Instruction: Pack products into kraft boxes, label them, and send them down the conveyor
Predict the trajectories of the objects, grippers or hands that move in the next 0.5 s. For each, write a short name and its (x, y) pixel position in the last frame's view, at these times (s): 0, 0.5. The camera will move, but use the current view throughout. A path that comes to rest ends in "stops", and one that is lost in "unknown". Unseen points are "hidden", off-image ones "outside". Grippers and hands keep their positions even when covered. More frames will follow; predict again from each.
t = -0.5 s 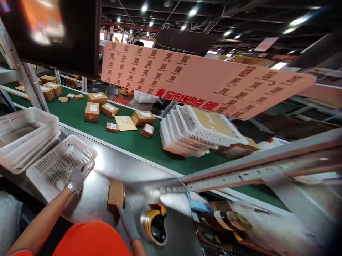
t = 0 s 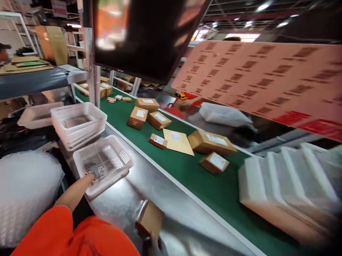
white shipping label: (101, 171) (121, 172)

